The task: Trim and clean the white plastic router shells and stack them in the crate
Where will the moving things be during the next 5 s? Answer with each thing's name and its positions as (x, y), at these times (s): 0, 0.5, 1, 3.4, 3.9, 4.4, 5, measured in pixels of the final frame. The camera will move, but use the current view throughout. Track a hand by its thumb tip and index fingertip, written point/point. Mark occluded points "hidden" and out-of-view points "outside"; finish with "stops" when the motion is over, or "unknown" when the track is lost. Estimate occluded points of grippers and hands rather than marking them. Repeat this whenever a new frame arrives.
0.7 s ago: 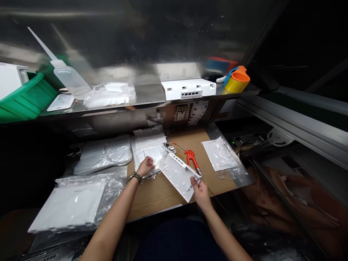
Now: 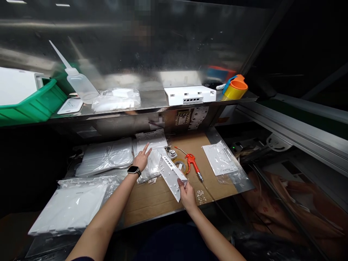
white router shell: (172, 176) (175, 173) (187, 177) hidden hidden hidden hidden
white router shell: hidden hidden hidden outside (251, 145) (211, 166) (212, 163)
clear plastic bag: (156, 162) (171, 167) (181, 170) hidden hidden hidden hidden
left hand: (147, 160)/(154, 152) (158, 154)/(165, 144) (161, 177)/(170, 155) unknown
right hand: (179, 180)/(176, 175) (183, 188)/(180, 177) (198, 176)/(194, 171) outside (305, 150)/(289, 141) (240, 158)/(235, 150) (231, 159)/(227, 150)

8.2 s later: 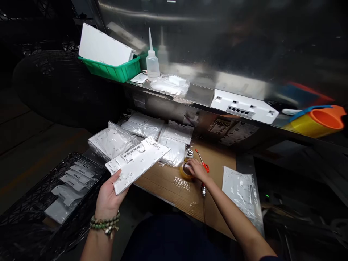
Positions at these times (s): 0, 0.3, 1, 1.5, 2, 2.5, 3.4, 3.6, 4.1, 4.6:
white router shell: (137, 162) (140, 157) (158, 151) (163, 151) (165, 153) (161, 147) (162, 149) (157, 152) (150, 157) (155, 176)
small white wiping pad: (187, 169) (191, 150) (172, 155) (172, 158) (186, 150) (155, 177) (161, 179) (206, 160) (201, 163) (207, 142)
left hand: (121, 169)/(126, 163) (131, 167)/(131, 157) (148, 162)/(149, 152) (155, 162)/(155, 153) (156, 163)/(155, 153) (158, 152)/(146, 137) (158, 155)/(146, 139) (143, 162)/(133, 145) (133, 171)/(124, 151) (135, 185)/(128, 161)
right hand: (188, 166)/(187, 164) (192, 152)/(192, 150) (173, 159)/(172, 152) (174, 161)/(172, 157) (184, 155)/(182, 152) (159, 177)/(157, 172) (163, 178)/(161, 175) (201, 157)/(199, 155) (201, 160)/(198, 158) (208, 142)/(204, 139)

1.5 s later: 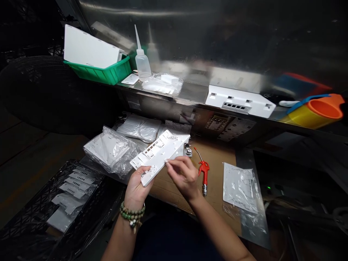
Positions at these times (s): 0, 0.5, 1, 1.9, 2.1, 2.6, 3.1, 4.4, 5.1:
white router shell: (160, 154) (162, 156) (155, 151) (158, 153) (153, 156) (146, 162) (153, 181) (169, 183) (139, 184)
small white wiping pad: (167, 162) (181, 153) (151, 184) (157, 185) (202, 162) (198, 164) (200, 144) (183, 159) (188, 171)
left hand: (152, 167)/(152, 156) (153, 167)/(152, 157) (152, 157)/(140, 141) (153, 160)/(140, 143) (138, 169)/(128, 151) (129, 178)/(118, 157) (132, 193)/(124, 167) (172, 187)/(161, 161) (114, 199)/(118, 178)
right hand: (170, 164)/(168, 161) (181, 157)/(178, 155) (155, 184)/(153, 179) (159, 185)/(157, 181) (198, 158)/(196, 157) (198, 162)/(195, 159) (203, 143)/(199, 141) (185, 159)/(184, 156) (203, 176)/(205, 174)

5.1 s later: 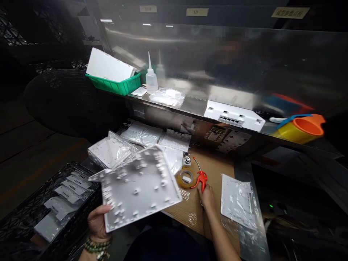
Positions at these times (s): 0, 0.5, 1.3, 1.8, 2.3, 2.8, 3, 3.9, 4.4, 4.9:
white router shell: (139, 187) (123, 210) (102, 240) (120, 222) (139, 203) (195, 197) (213, 204) (185, 192) (178, 185) (174, 183)
red air blow gun: (202, 179) (202, 183) (163, 224) (174, 216) (203, 183) stops
right hand: (201, 185)/(203, 183) (205, 185)/(189, 187) (158, 237)/(170, 233) (173, 226)/(178, 234) (201, 181)/(202, 182) (218, 208)/(212, 205) (233, 224)/(228, 217) (193, 209)/(193, 205) (182, 200)/(186, 193) (177, 195)/(181, 185)

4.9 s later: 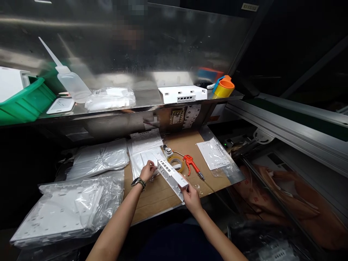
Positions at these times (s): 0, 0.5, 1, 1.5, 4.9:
white router shell: (172, 178) (169, 174) (169, 171) (177, 164) (214, 150)
clear plastic bag: (150, 161) (151, 160) (153, 161) (169, 156) hidden
left hand: (157, 166)/(156, 165) (155, 167)/(153, 168) (143, 161)/(149, 147) (149, 159)/(157, 147) unknown
right hand: (181, 185)/(179, 175) (179, 183)/(174, 174) (180, 183)/(175, 174) (186, 179)/(186, 169) (244, 150)/(239, 143)

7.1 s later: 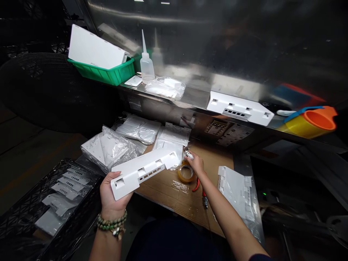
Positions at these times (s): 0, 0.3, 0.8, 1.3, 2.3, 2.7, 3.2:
small white wiping pad: (188, 154) (188, 155) (188, 155) (189, 156) (163, 175) (160, 178) (192, 159)
left hand: (123, 173)/(125, 160) (123, 172)/(126, 160) (124, 174)/(127, 160) (122, 175)/(124, 161) (128, 183)/(120, 165) stops
right hand: (186, 157)/(189, 152) (186, 157)/(189, 151) (186, 158)/(190, 151) (190, 155)/(190, 155) (164, 175)/(162, 175) (162, 181)/(161, 179) (194, 161)/(192, 159)

